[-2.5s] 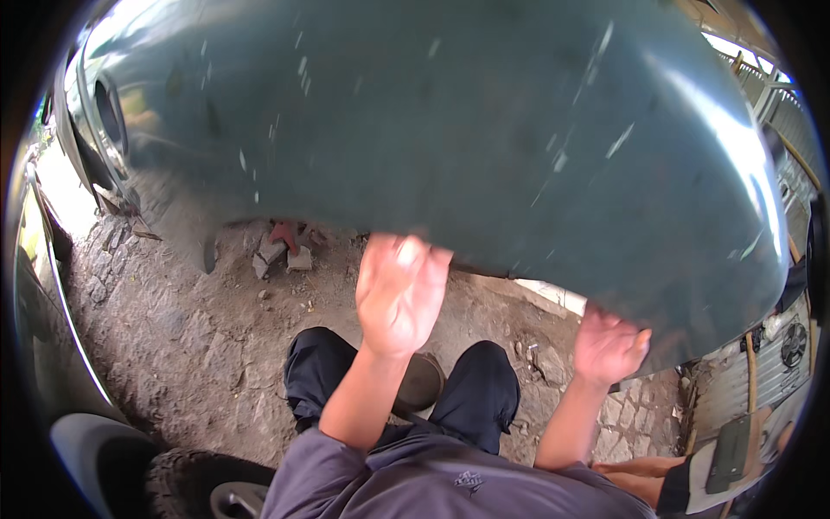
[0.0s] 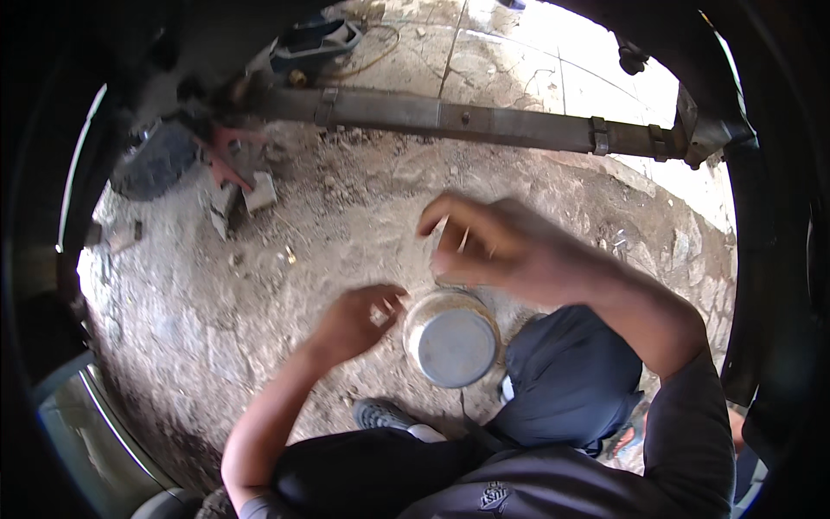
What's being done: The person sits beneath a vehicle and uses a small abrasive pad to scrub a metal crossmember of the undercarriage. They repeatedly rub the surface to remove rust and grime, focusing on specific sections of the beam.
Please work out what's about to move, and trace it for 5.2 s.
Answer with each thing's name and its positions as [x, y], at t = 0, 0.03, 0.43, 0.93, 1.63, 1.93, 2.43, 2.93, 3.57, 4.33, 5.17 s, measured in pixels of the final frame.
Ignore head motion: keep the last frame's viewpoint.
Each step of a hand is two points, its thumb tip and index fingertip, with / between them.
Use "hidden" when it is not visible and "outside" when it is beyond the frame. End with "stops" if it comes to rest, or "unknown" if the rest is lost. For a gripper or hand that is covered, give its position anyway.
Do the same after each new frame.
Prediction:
left hand: [387, 313]/[389, 294] [408, 326]/[408, 304] [394, 201]/[395, 172] [413, 136]/[400, 105] [418, 150]/[407, 121] [424, 153]/[411, 128] [420, 142]/[411, 112] [453, 271]/[456, 242] [471, 351]/[475, 348] [446, 354]/[454, 336] [435, 190]/[429, 177]
right hand: [456, 246]/[447, 235] [432, 282]/[424, 251] [480, 171]/[488, 128] [503, 152]/[517, 113] [500, 162]/[512, 124] [505, 162]/[516, 123] [499, 160]/[520, 119] [491, 158]/[516, 123] [494, 157]/[518, 122] [494, 153]/[517, 112] [467, 213]/[478, 182]

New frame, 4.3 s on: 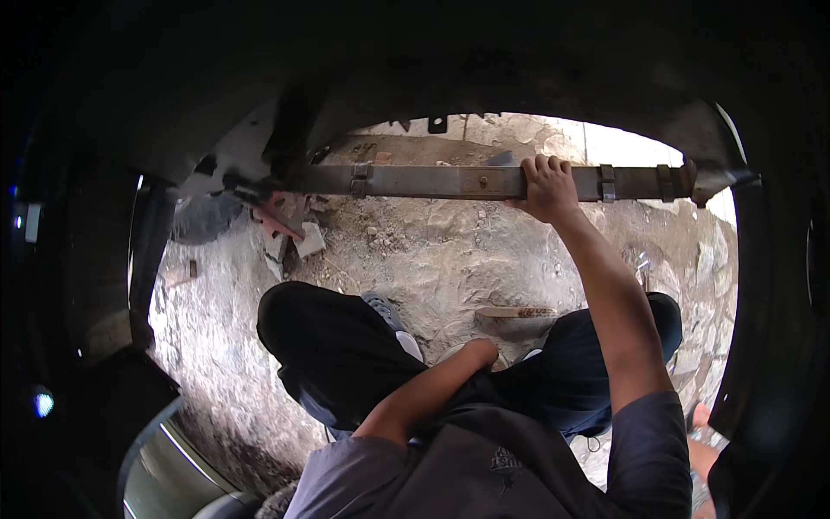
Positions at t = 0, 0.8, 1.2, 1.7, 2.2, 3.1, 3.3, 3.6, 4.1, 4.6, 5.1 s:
small abrasive pad: [499, 159] [499, 159] [499, 159] hidden hidden [505, 233] [495, 243] [495, 241] [486, 187] [474, 188] [476, 198]
left hand: [481, 378]/[490, 360] [459, 246]/[453, 233] [431, 174]/[428, 161] [446, 180]/[437, 171] [447, 180]/[438, 175] [496, 233]/[487, 208] [497, 241]/[484, 218] [470, 238]/[470, 225] [418, 166]/[416, 157] [422, 177]/[420, 164] [420, 178]/[418, 166]
right hand: [510, 205]/[528, 161] [490, 261]/[497, 233] [505, 193]/[501, 187] [499, 137]/[500, 121] [513, 153]/[514, 134] [506, 235]/[489, 228] [516, 235]/[490, 227] [508, 237]/[491, 226] [482, 198]/[481, 185] [468, 206]/[475, 185] [478, 220]/[476, 191]

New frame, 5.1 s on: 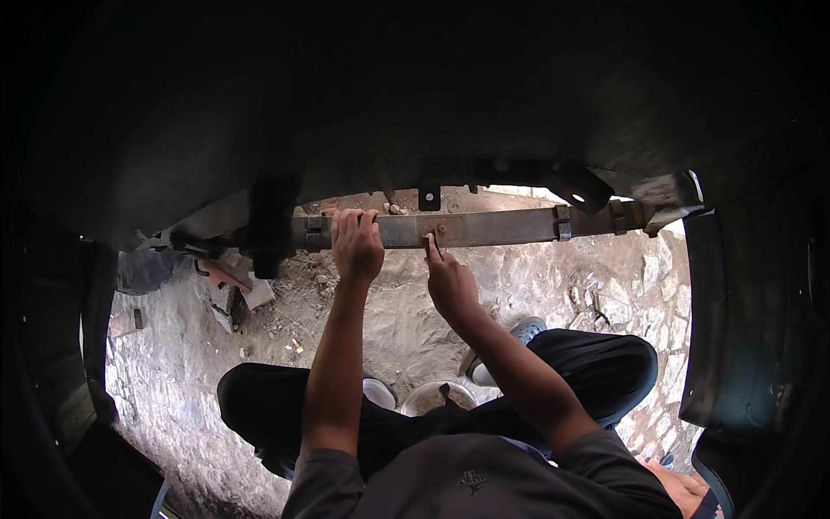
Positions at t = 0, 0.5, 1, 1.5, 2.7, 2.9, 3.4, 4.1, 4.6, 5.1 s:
small abrasive pad: [433, 243] [433, 239] [428, 226] [443, 251] [435, 272] [438, 259] [411, 245] [418, 245] [423, 234] [417, 226]
left hand: [375, 224]/[372, 211] [378, 223]/[374, 208] [376, 226]/[375, 206] [405, 255]/[402, 242] [427, 291]/[418, 275] [360, 254]/[365, 239] [338, 209]/[335, 212] stops
right hand: [436, 265]/[432, 235] [436, 259]/[432, 228] [428, 241]/[428, 216] [438, 268]/[435, 243] [421, 286]/[436, 259] [427, 272]/[442, 239] [412, 269]/[408, 236] [425, 267]/[420, 235] [422, 255]/[429, 223] [418, 243]/[425, 211]

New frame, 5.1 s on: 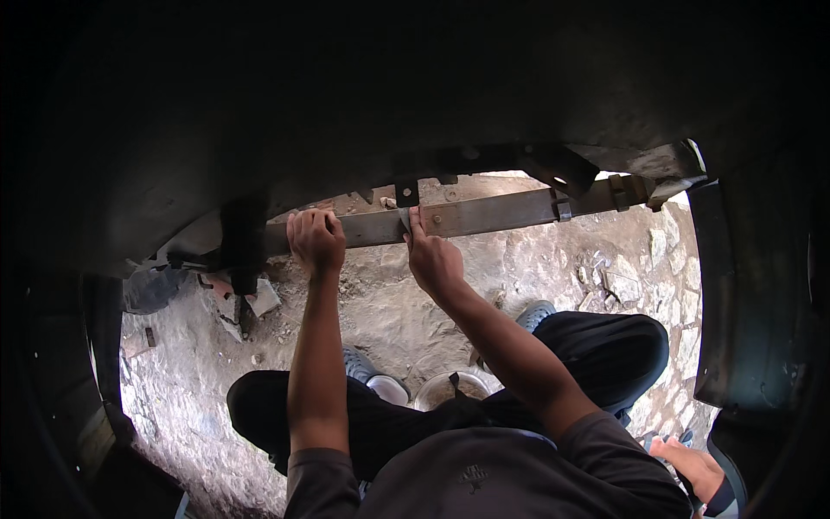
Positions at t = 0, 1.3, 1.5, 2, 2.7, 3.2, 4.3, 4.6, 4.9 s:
small abrasive pad: [410, 221] [408, 218] [411, 238] [410, 237] [409, 217] [409, 216] [410, 239] [410, 218] [409, 226]
right hand: [412, 238]/[417, 204] [410, 236]/[412, 205] [411, 257]/[414, 229] [424, 261]/[416, 226] [410, 235]/[413, 206] [408, 234]/[412, 204] [411, 257]/[414, 228] [410, 237]/[413, 206] [414, 247]/[413, 215]

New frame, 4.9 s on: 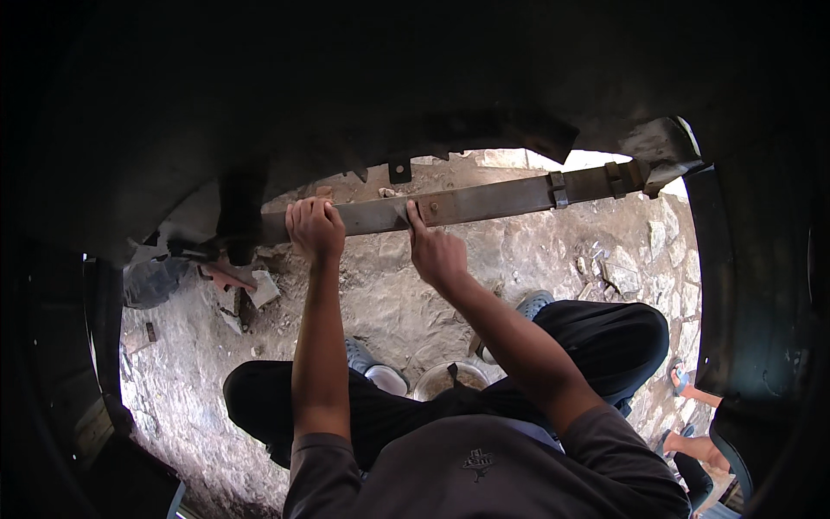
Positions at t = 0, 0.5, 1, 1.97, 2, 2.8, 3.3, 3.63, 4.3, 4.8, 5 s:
left hand: [327, 203]/[325, 202] [327, 203]/[325, 202] [330, 204]/[326, 201] [331, 208]/[325, 205] [332, 208]/[326, 204] [335, 207]/[327, 203] [337, 207]/[327, 200] [367, 223]/[345, 199] unknown
right hand: [413, 235]/[413, 204] [416, 232]/[415, 202] [414, 224]/[416, 195] [411, 226]/[416, 197] [411, 218]/[416, 189] [416, 239]/[416, 211] [422, 236]/[421, 210] [419, 233]/[419, 206] [419, 243]/[418, 214] [418, 244]/[416, 215] [414, 215]/[412, 190]

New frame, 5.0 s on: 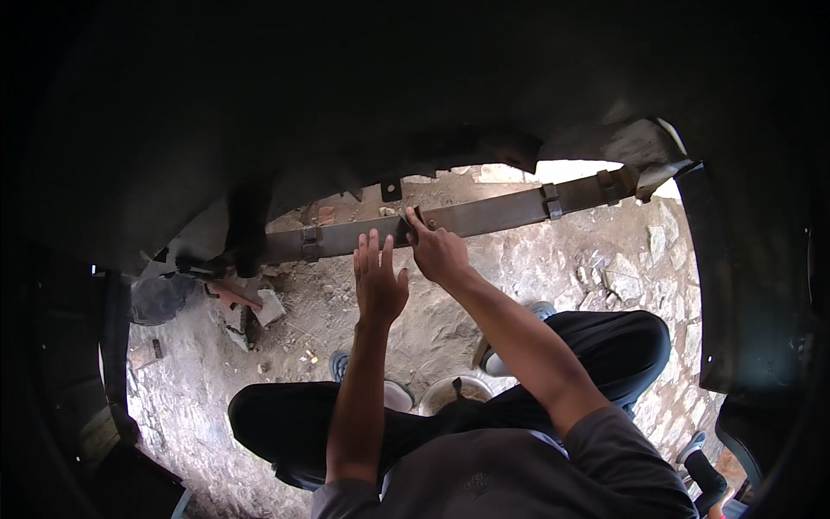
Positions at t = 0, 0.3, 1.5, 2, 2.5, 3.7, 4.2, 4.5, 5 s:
small abrasive pad: [410, 224] [433, 272] [441, 244] [445, 237] [439, 233] [437, 219] [438, 220] [439, 227] [438, 229]
left hand: [404, 268]/[387, 235] [422, 273]/[414, 252] [391, 235]/[385, 212] stops
right hand: [411, 233]/[408, 208] [435, 284]/[427, 259] [448, 262]/[442, 228] [444, 255]/[449, 220] [441, 263]/[441, 217] [446, 237]/[437, 200] [443, 237]/[437, 202] [446, 249]/[437, 214] [445, 261]/[438, 214]

